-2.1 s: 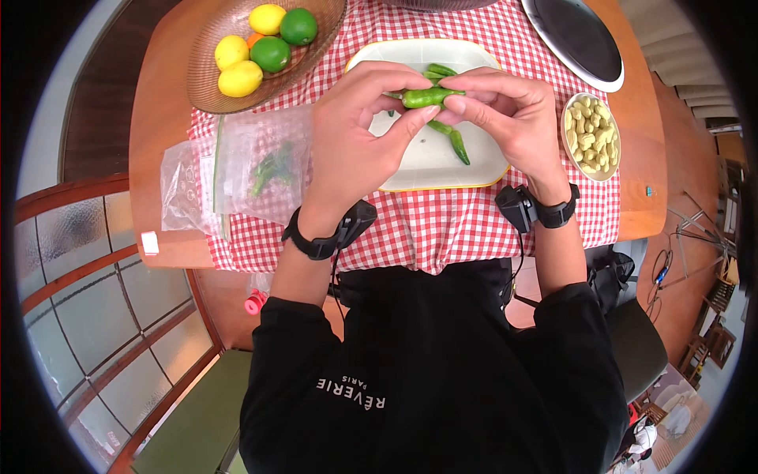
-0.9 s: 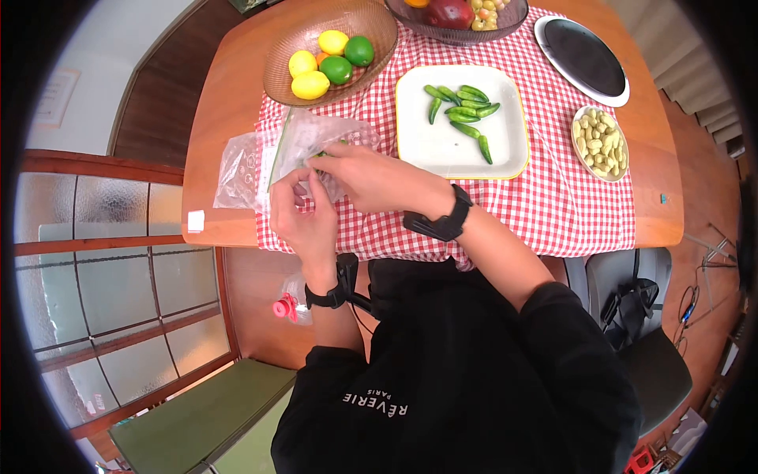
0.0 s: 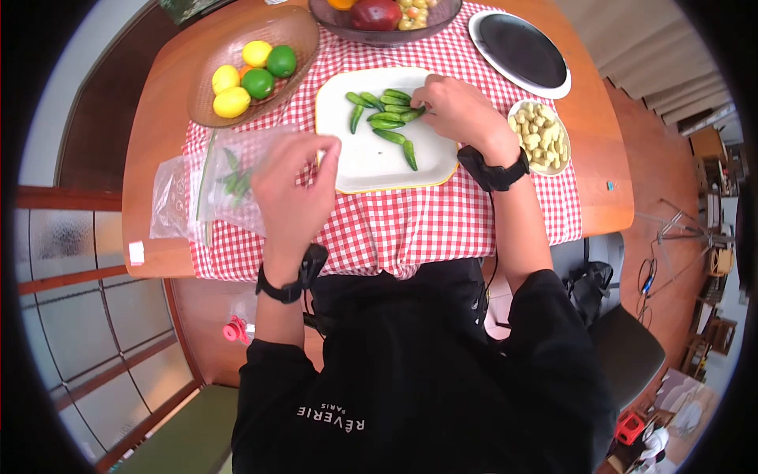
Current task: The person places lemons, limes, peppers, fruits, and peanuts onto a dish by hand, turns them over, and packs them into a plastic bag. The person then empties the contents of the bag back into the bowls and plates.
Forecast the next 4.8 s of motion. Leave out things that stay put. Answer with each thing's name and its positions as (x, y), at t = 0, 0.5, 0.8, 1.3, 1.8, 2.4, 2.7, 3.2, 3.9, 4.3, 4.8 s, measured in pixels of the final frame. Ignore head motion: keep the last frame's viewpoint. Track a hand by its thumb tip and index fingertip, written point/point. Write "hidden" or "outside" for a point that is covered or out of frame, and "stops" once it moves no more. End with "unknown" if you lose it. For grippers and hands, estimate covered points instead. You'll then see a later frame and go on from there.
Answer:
green pepper: (355, 117) (355, 117) (355, 117) (361, 135) (384, 143) (404, 149) (404, 149) (404, 149) (395, 156) (393, 159) (389, 118)
green pepper: hidden hidden hidden hidden hidden hidden (396, 131) (379, 154) stops
left hand: (332, 147)/(329, 141) (351, 119)/(344, 106) (348, 132)/(348, 117) (348, 134)/(368, 118) (368, 148)/(377, 132) (380, 163)/(397, 132) (377, 168)/(394, 141) (382, 165)/(396, 141) (379, 172)/(391, 155) (375, 169)/(384, 159) (371, 134)/(384, 118)
right hand: (431, 112)/(420, 105) (432, 99)/(434, 92) (428, 96)/(432, 93) (427, 107)/(421, 102) (414, 129)/(413, 115) (416, 137)/(416, 131) (422, 129)/(421, 125) (420, 122)/(422, 116) (418, 118)/(420, 116) (415, 120)/(419, 115) (406, 121)/(400, 113)

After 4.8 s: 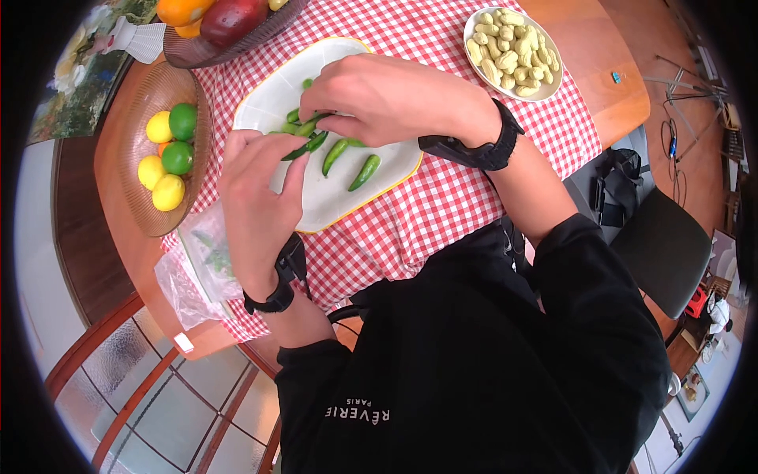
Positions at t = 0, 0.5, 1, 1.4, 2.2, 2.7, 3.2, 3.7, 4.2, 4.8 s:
green pepper: (304, 147) (293, 144) (298, 131) (304, 125) (248, 247) (223, 279) hidden hidden hidden hidden
bunch of green peppers: hidden hidden hidden hidden (303, 116) (303, 116) (303, 116) (273, 146) (271, 127) (239, 248)
left hand: (302, 164)/(302, 142) (299, 156)/(296, 134) (290, 143)/(281, 131) (290, 142)/(282, 136) (239, 274)/(231, 279) (212, 291)/(206, 290) (221, 289)/(213, 288) stops
right hand: (333, 124)/(322, 116) (323, 137)/(304, 125) (316, 136)/(306, 123) (314, 137)/(301, 127) (271, 239)/(259, 226) (246, 277)/(217, 261) (308, 147)/(285, 92) (287, 149)/(268, 140) (284, 129)/(265, 122) (260, 240)/(235, 237)

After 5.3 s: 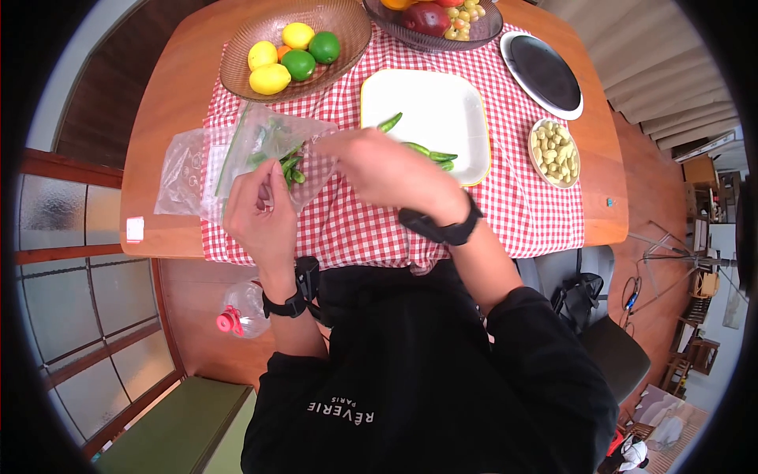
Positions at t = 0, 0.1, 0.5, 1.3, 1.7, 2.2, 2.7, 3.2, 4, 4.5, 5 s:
clear plastic zip bag: (275, 152) (275, 153) (280, 152) (287, 153) (286, 153) (286, 151) (285, 150) (281, 145) (299, 151) (287, 155) (288, 153)
green pepper: (416, 148) (416, 148) (416, 148) (407, 148) (418, 143) (442, 159) (443, 154) hidden hidden hidden hidden
green pepper: (390, 122) (390, 122) (387, 129) (411, 144) (423, 140) (447, 158) (448, 154) hidden hidden hidden hidden
left hand: (275, 167)/(271, 159) (277, 166)/(273, 160) (282, 169)/(278, 162) (284, 169)/(281, 162) (285, 170)/(281, 163) (286, 168)/(284, 162) (285, 167)/(281, 161) (283, 161)/(279, 156) (297, 208)/(294, 186) (299, 228)/(283, 188) (305, 199)/(293, 177)
right hand: (349, 169)/(319, 149) (389, 135)/(362, 117) (405, 122)/(391, 117) (422, 146)/(417, 137) (434, 146)/(428, 138) (452, 166)/(447, 155) (457, 166)/(450, 149) (312, 175)/(301, 161) (486, 97)/(476, 65) (500, 71)/(489, 64) (505, 71)/(495, 63)

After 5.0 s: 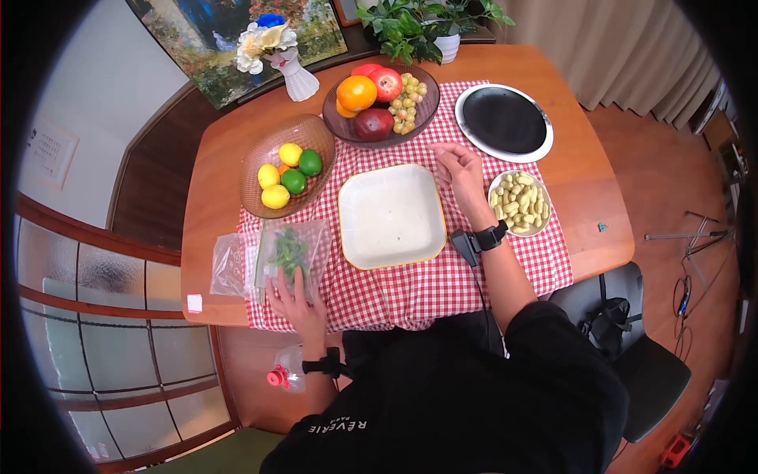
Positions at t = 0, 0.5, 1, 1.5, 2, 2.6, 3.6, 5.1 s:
clear plastic zip bag: (291, 255) (266, 241) (242, 220) (358, 177) (548, 111) (545, 119) (523, 95) (524, 76)
left hand: (310, 285)/(298, 271) (254, 261)/(250, 252) (208, 225)/(217, 211) (311, 183)/(315, 163) (326, 277)/(314, 262) (324, 282)/(320, 269) (319, 280)/(315, 268) (317, 282)/(312, 269)
right hand: (438, 151)/(428, 147) (439, 153)/(428, 150) (403, 182)/(386, 176) (425, 178)/(397, 167) (591, 125)/(574, 115) (572, 99)/(571, 106) (523, 51)/(529, 59) (525, 35)/(522, 38)

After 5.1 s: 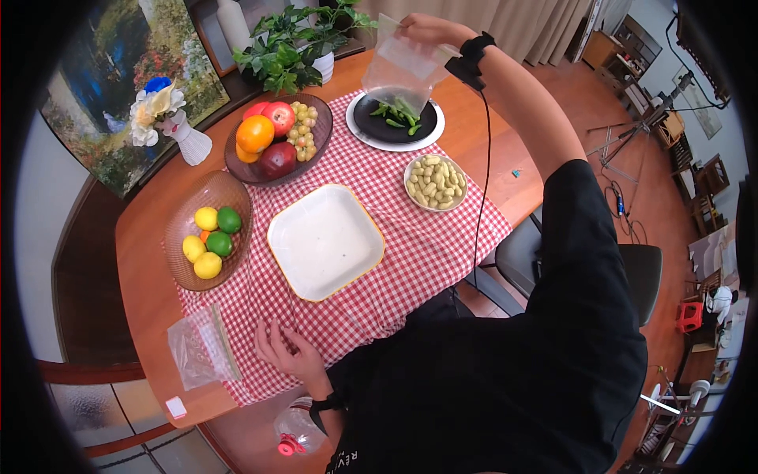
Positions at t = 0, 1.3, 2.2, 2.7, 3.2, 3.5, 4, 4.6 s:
clear plastic zip bag: (405, 69) (265, 309) (231, 334) stops
red tomato: (280, 117) (280, 117) (280, 117) (280, 117) (280, 117) (279, 117) (298, 93) (338, 259)
left hand: (283, 332)/(273, 321) (231, 361)/(217, 348) (270, 349)/(245, 326) (258, 334)/(243, 317) (302, 298)/(282, 279) (328, 315)/(312, 297) (324, 320)/(311, 303) (326, 291)/(307, 269)
right hand: (398, 32)/(395, 36) (319, 256)/(305, 260) (385, 228)/(372, 221) (366, 202)/(363, 202) (325, 160)/(322, 119) (285, 136)/(270, 97) (294, 110)/(300, 72) (355, 276)/(331, 240)

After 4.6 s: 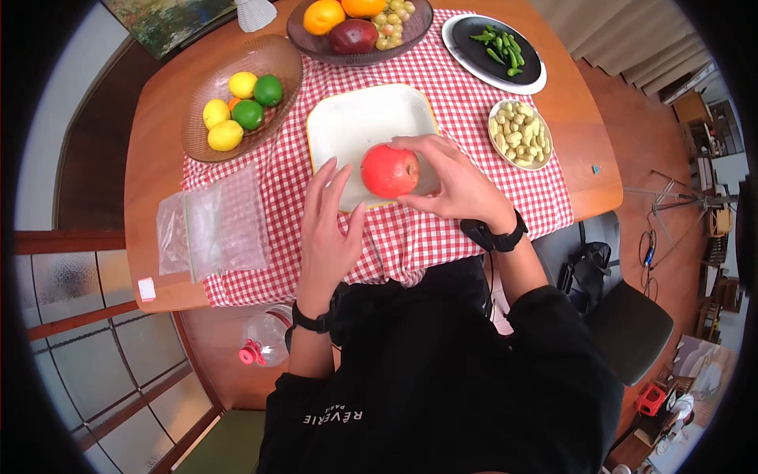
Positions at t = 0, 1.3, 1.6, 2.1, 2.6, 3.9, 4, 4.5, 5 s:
red tomato: (390, 171) (389, 139) (389, 142) (384, 139) (382, 138) (377, 143) (379, 148) (382, 132) (373, 144)
left hand: (359, 204)/(347, 169) (374, 136)/(372, 109) (380, 164)/(380, 120) (376, 157)/(369, 117) (373, 162)/(367, 121) (380, 161)/(366, 111) (382, 172)/(377, 118) (379, 163)/(370, 117) (385, 165)/(370, 115)
right hand: (403, 199)/(392, 143) (395, 141)/(390, 116) (393, 146)/(398, 122) (395, 160)/(388, 119) (397, 159)/(384, 116) (395, 128)/(403, 124) (397, 131)/(403, 125) (395, 123)/(392, 110) (387, 137)/(385, 110)

